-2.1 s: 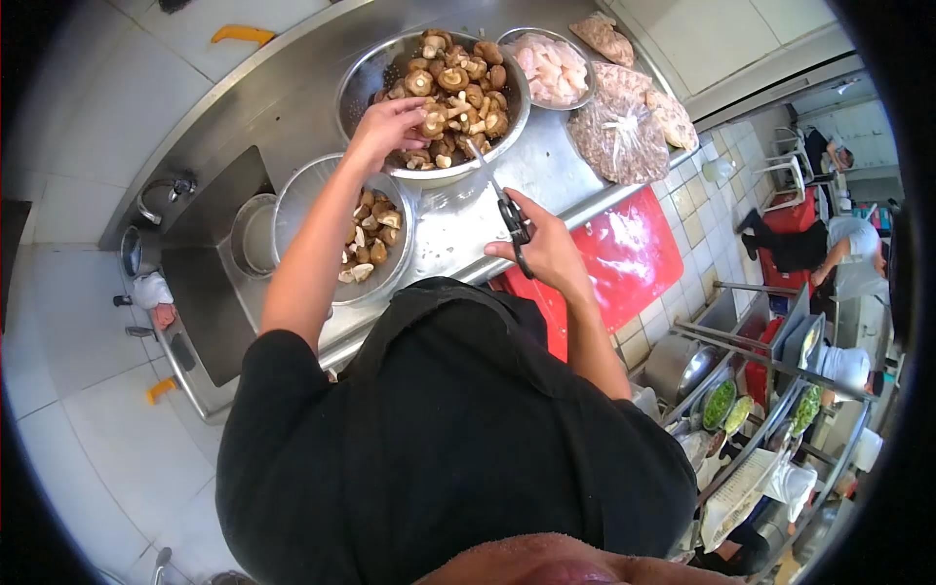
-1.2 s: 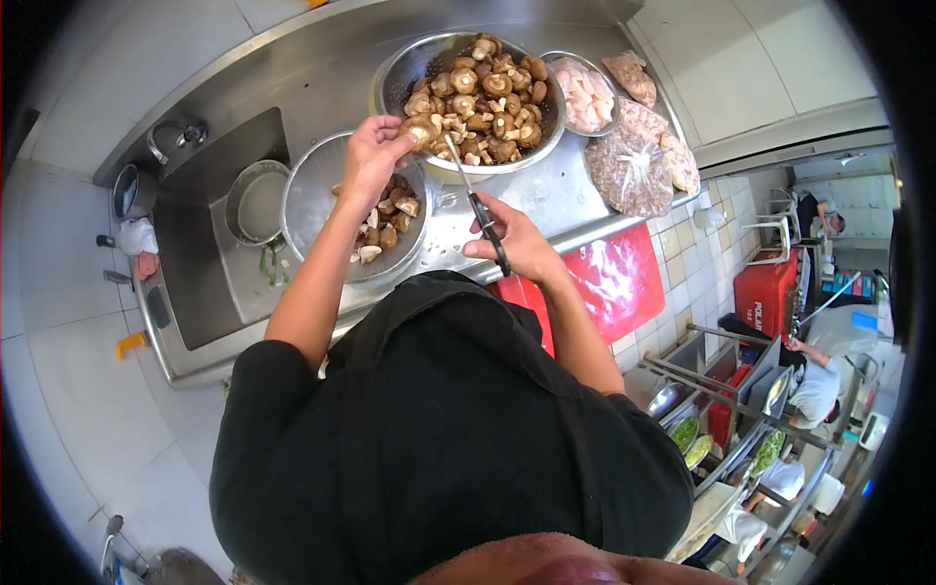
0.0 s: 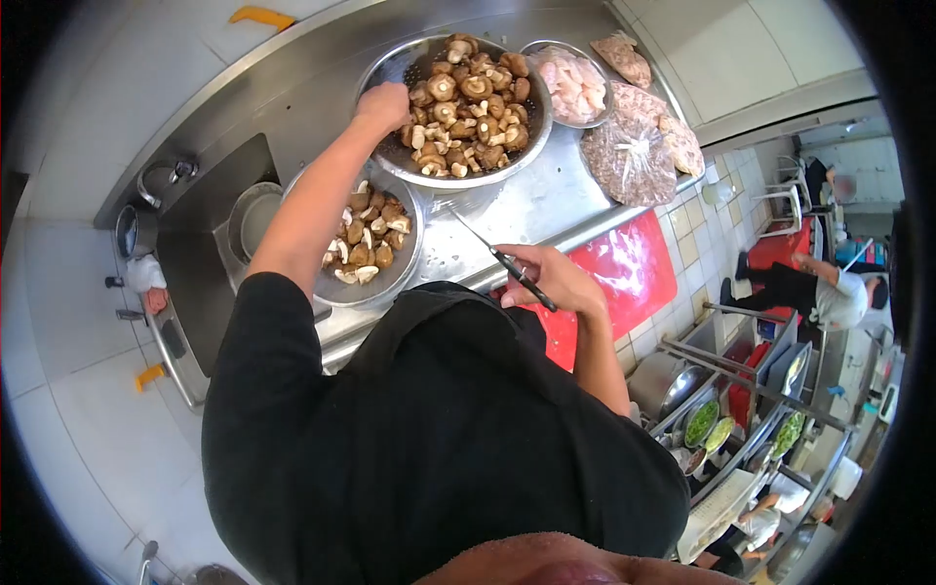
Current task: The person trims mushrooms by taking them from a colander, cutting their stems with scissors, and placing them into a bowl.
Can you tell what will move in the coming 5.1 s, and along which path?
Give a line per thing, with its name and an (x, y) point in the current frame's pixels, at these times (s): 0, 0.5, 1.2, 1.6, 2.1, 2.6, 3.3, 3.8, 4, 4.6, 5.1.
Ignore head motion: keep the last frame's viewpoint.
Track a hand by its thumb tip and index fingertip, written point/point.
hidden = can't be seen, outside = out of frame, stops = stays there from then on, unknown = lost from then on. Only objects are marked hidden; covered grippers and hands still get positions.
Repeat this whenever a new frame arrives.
black-handled kitchen scissors: (497, 254) (467, 192) (436, 230) (391, 251) (429, 245) (508, 184) (463, 189) (411, 239) (389, 247) (441, 244) (510, 248)
brown shiitake mushroom: hidden (421, 137) (370, 157) (356, 205) hidden hidden hidden hidden hidden hidden hidden
brown shiitake mushroom: hidden hidden hidden hidden hidden (447, 91) (423, 141) (364, 184) (355, 207) hidden hidden
left hand: (400, 108)/(395, 103) (414, 135)/(409, 129) (363, 161)/(357, 153) (348, 212)/(340, 210) (351, 214)/(337, 202) (446, 86)/(437, 85) (433, 152)/(421, 134) (356, 186)/(347, 182) (347, 212)/(340, 207) (360, 185)/(348, 169) (397, 96)/(400, 90)
right hand: (502, 304)/(495, 250) (462, 242)/(481, 180) (426, 284)/(435, 221) (389, 305)/(391, 237) (431, 289)/(430, 243) (490, 234)/(518, 180) (455, 238)/(471, 183) (405, 293)/(412, 227) (390, 301)/(393, 234) (437, 290)/(444, 238) (506, 294)/(512, 242)

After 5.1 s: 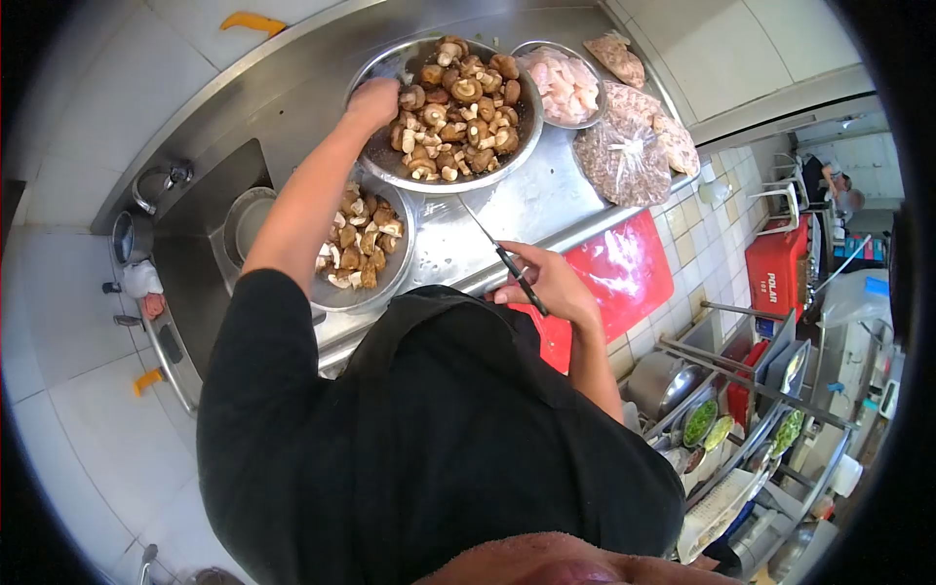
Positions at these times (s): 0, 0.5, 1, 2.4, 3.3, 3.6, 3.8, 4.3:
black-handled kitchen scissors: (500, 252) (456, 193) (445, 195) (469, 192) (408, 236) (378, 256) (391, 269) (381, 276)
brown shiitake mushroom: hidden (398, 134) (410, 138) (422, 124) (360, 175) (343, 222) hidden hidden
left hand: (387, 100)/(390, 94) (403, 155)/(393, 120) (414, 153)/(401, 125) (410, 129)/(405, 118) (352, 181)/(345, 177) (333, 227)/(329, 227) (338, 240)/(339, 244) (319, 242)/(308, 225)
right hand: (497, 299)/(502, 245) (452, 246)/(469, 181) (431, 242)/(455, 188) (459, 240)/(487, 179) (401, 293)/(410, 224) (380, 307)/(381, 246) (390, 306)/(395, 262) (386, 322)/(388, 268)

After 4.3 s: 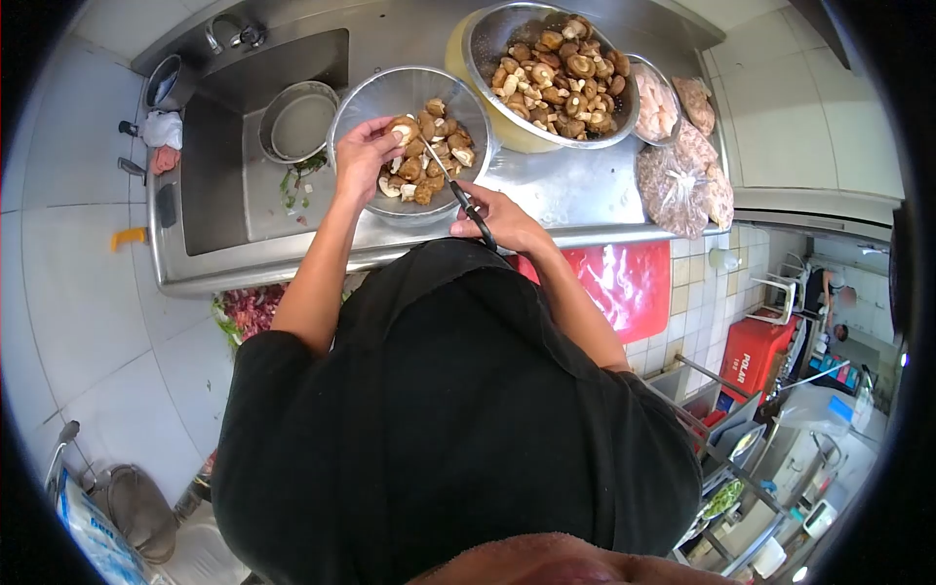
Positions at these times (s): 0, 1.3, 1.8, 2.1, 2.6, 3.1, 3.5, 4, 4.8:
black-handled kitchen scissors: (455, 189) (585, 220) (614, 155) (591, 151) (606, 167) (609, 177) (614, 180) (625, 170) (572, 149)
brown shiitake mushroom: hidden (582, 32) (588, 82) (571, 95) (573, 64) hidden hidden hidden hidden
left hand: (401, 134)/(391, 117) (570, 55)/(563, 47) (590, 83)/(587, 74) (572, 104)/(563, 83) (575, 58)/(577, 55) (590, 68)/(581, 62) (576, 67)/(580, 64) (599, 61)/(596, 52) (548, 87)/(541, 83)
right hand: (450, 233)/(457, 187) (565, 248)/(581, 219) (594, 189)/(628, 157) (574, 190)/(601, 150) (584, 188)/(607, 166) (590, 195)/(608, 175) (594, 198)/(611, 178) (601, 191)/(630, 171) (553, 187)/(576, 148)

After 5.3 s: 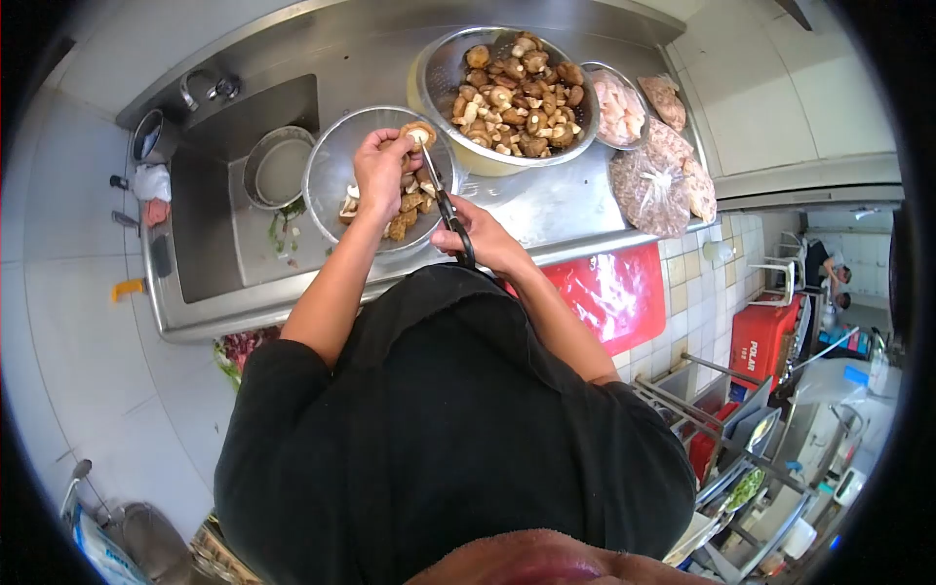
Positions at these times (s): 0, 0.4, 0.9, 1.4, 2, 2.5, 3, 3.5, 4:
black-handled kitchen scissors: (442, 197) (414, 217) (433, 228) (404, 236) (393, 232) (488, 229) (580, 227) (556, 181) (535, 172)
brown shiitake mushroom: (418, 136) (391, 178) hidden hidden hidden hidden hidden hidden hidden
left hand: (410, 139)/(402, 136) (386, 182)/(380, 180) (358, 198)/(347, 179) (355, 190)/(346, 187) (360, 198)/(352, 194) (424, 130)/(422, 125) (527, 118)/(542, 107) (518, 131)/(514, 109) (511, 130)/(508, 113)
right hand: (431, 240)/(440, 200) (400, 256)/(412, 214) (420, 263)/(435, 232) (400, 279)/(410, 231) (385, 270)/(394, 224) (481, 265)/(491, 225) (556, 258)/(583, 223) (548, 222)/(571, 175) (525, 213)/(545, 164)

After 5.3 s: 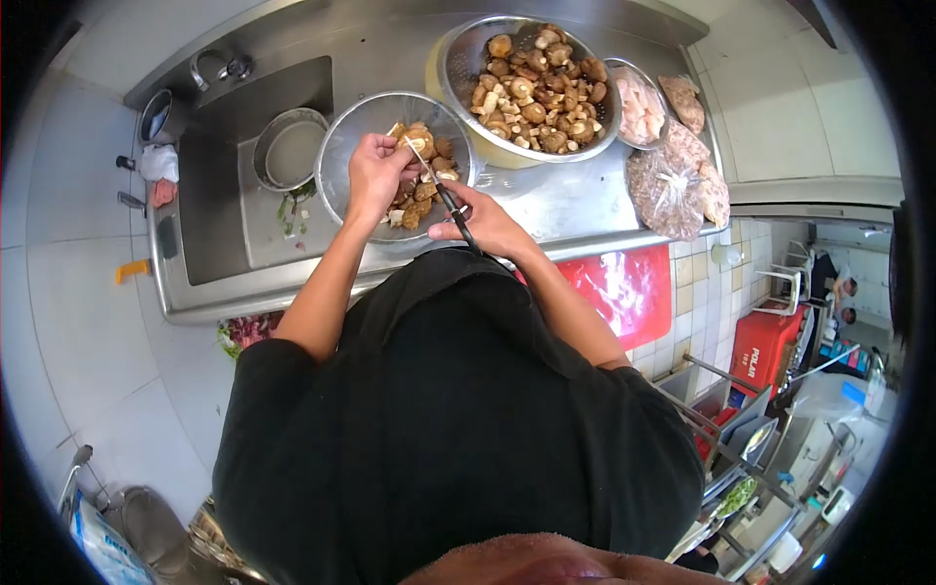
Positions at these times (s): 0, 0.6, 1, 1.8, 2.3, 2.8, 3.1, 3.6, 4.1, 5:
black-handled kitchen scissors: (443, 192) (519, 215) (580, 240) (564, 178) (553, 175) (543, 173) (527, 166) (489, 184) (442, 202) (584, 200)
brown shiitake mushroom: hidden hidden hidden (551, 109) (540, 115) (497, 98) (496, 99) (451, 120) (411, 161) hidden
left hand: (409, 146)/(398, 142) (512, 119)/(510, 104) (577, 130)/(590, 127) (544, 122)/(544, 98) (537, 122)/(530, 107) (497, 101)/(493, 84) (494, 100)/(492, 89) (450, 121)/(436, 111) (407, 167)/(398, 161) (523, 89)/(517, 84)
right hand: (429, 236)/(442, 186) (507, 248)/(517, 212) (562, 263)/(578, 234) (537, 216)/(577, 177) (524, 224)/(559, 178) (519, 207)/(541, 168) (515, 197)/(521, 171) (474, 227)/(488, 178) (440, 244)/(444, 199) (561, 238)/(585, 199)

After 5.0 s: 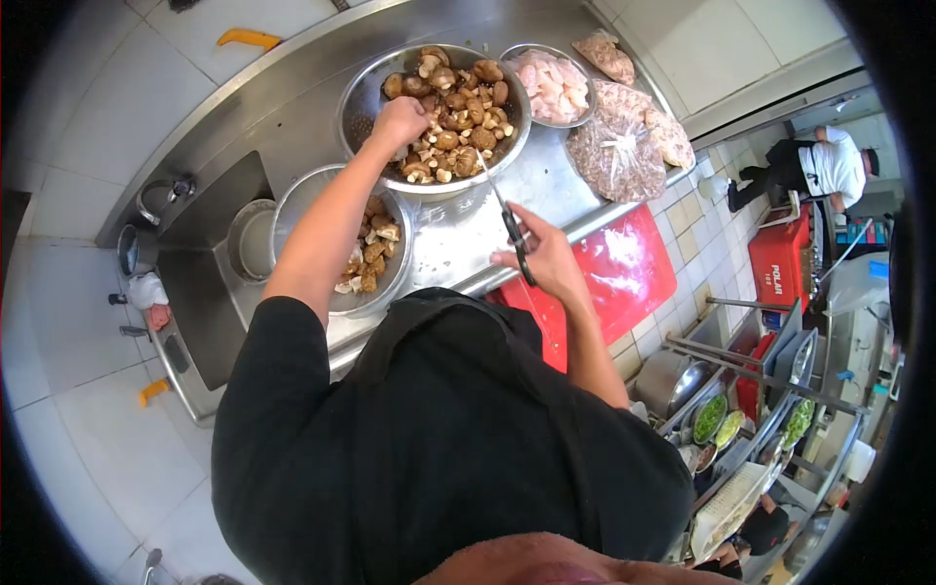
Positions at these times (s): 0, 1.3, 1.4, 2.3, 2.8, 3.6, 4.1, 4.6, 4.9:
black-handled kitchen scissors: (507, 215) (389, 250) (381, 254) (501, 232) (477, 173) (447, 190) (434, 187) (435, 203) (425, 209)
thick-stemmed shiitake mushroom: hidden hidden hidden hidden (414, 90) (410, 137) (396, 133) (395, 150) (397, 159)
left hand: (425, 121)/(421, 117) (338, 207)/(332, 201) (335, 221)/(329, 216) (431, 61)/(440, 45) (404, 93)/(404, 72) (404, 156)/(389, 122) (389, 143)/(383, 125) (383, 156)/(388, 135) (392, 165)/(384, 149)
right hand: (494, 263)/(512, 212) (388, 303)/(395, 240) (383, 304)/(385, 243) (495, 278)/(498, 227) (457, 220)/(485, 161) (437, 244)/(460, 177) (426, 240)/(449, 177) (418, 248)/(438, 205) (401, 260)/(434, 202)

